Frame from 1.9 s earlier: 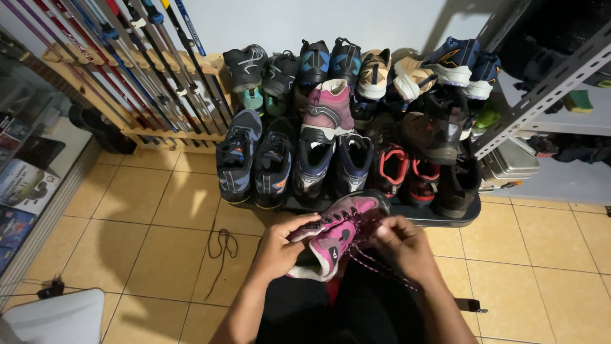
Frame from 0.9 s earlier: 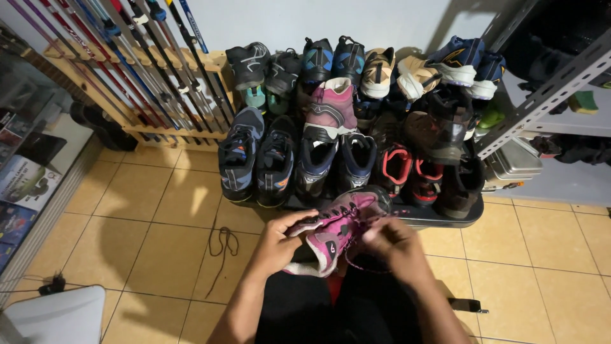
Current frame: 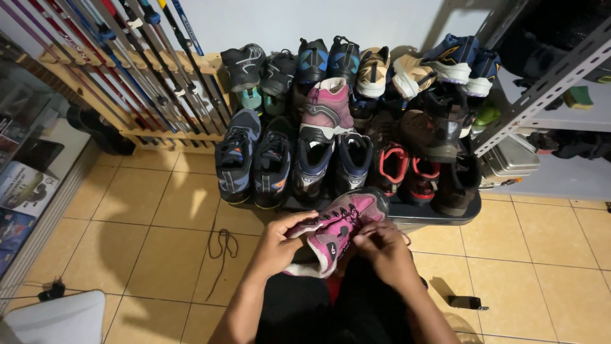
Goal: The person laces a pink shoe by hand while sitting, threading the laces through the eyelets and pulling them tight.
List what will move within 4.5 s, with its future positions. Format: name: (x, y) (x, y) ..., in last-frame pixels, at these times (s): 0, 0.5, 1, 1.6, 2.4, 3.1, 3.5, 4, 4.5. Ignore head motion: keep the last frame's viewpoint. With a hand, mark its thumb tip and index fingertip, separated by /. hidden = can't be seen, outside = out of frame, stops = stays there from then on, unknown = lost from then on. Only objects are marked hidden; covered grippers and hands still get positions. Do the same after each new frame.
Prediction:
pink and black shoelace: (357, 226) (369, 250) (363, 246) (347, 227) (346, 237) (346, 239) (369, 243) (351, 239) (366, 234)
right hand: (357, 238)/(361, 239) (412, 254)/(409, 257) (379, 248)/(388, 246) (362, 226)/(363, 219) (354, 221)/(350, 215) (355, 221)/(356, 214) (427, 207)/(430, 206) (359, 219)/(363, 216) (427, 213)/(431, 212)

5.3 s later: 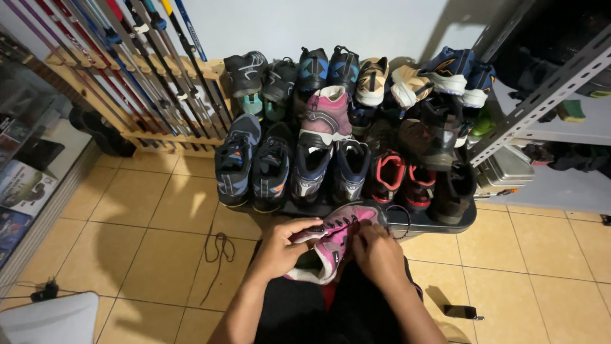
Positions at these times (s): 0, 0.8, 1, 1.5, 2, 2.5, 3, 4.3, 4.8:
pink and black shoelace: (353, 227) (358, 242) (361, 249) (363, 248) (363, 245) (368, 236) (373, 242) (367, 245) (373, 228)
left hand: (316, 242)/(323, 222) (323, 247)/(329, 228) (324, 244)/(328, 228) (325, 239)/(331, 223) (332, 241)/(334, 225) (333, 242)/(334, 226) (330, 244)/(332, 228) (333, 244)/(334, 228) (335, 243)/(337, 227)
right hand: (356, 239)/(361, 240) (361, 257)/(365, 244) (372, 236)/(373, 235) (365, 245)/(365, 243) (360, 250)/(362, 242) (360, 246)/(366, 241) (374, 228)/(379, 226) (367, 237)/(367, 228) (378, 230)/(380, 227)

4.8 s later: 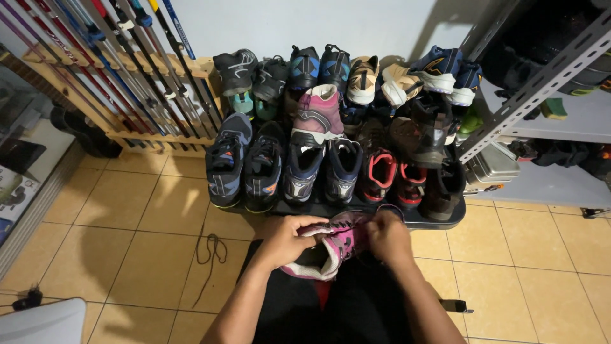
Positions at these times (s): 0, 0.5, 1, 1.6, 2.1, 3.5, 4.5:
pink and black shoelace: (367, 224) (393, 223) (356, 233) (392, 223) (358, 231) (382, 207) (374, 228)
right hand: (371, 225)/(373, 223) (453, 218)/(457, 219) (367, 230)/(362, 220) (447, 205)/(450, 204) (371, 230)/(369, 227) (422, 147)/(425, 149) (366, 241)/(364, 242)

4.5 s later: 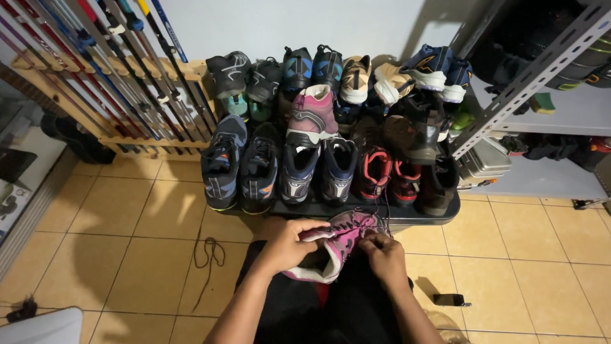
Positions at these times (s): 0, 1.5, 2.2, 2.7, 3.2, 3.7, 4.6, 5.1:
pink hiking shoe: (336, 244) (335, 246) (335, 247) (335, 245) (312, 230) (323, 248) (319, 262) (319, 262)
pink and black shoelace: (369, 227) (371, 225) (378, 217) (389, 227) (550, 234) (449, 229) (349, 260) (357, 253)
left hand: (315, 245)/(331, 224) (313, 246)/(329, 226) (315, 249)/(331, 229) (315, 246)/(328, 226) (291, 223)/(299, 205) (306, 259)/(299, 248) (344, 263)/(343, 260) (348, 252)/(353, 245)
right hand: (362, 242)/(360, 242) (369, 245)/(368, 236) (384, 222)/(381, 216) (403, 230)/(399, 224) (576, 251)/(573, 245) (451, 206)/(454, 211) (352, 265)/(353, 274) (362, 259)/(356, 241)

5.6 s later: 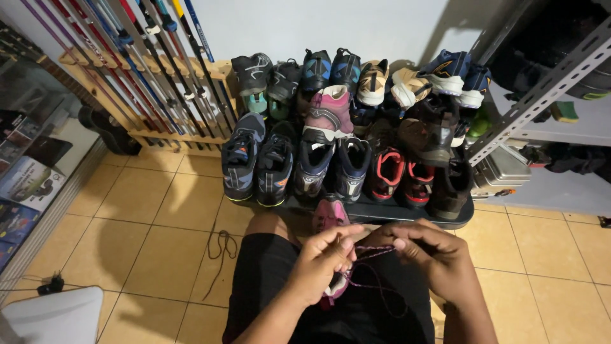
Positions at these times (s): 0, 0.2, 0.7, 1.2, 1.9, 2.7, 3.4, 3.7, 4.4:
pink and black shoelace: (372, 252) (372, 247) (370, 250) (365, 258) (348, 250) (354, 269) (364, 252) (363, 253) (382, 297)
left hand: (352, 240)/(363, 230) (352, 245)/(351, 226) (350, 246)/(354, 239) (353, 252)/(357, 252) (326, 240)/(330, 242) (334, 224)/(388, 227) (351, 245)/(353, 234) (351, 243)/(354, 236) (352, 268)/(371, 251)
right hand: (395, 243)/(389, 232) (397, 247)/(395, 240) (394, 256)/(392, 250) (375, 273)/(362, 240) (364, 258)/(353, 247) (370, 267)/(360, 260) (396, 263)/(388, 259) (390, 268)/(387, 266) (372, 272)/(338, 228)

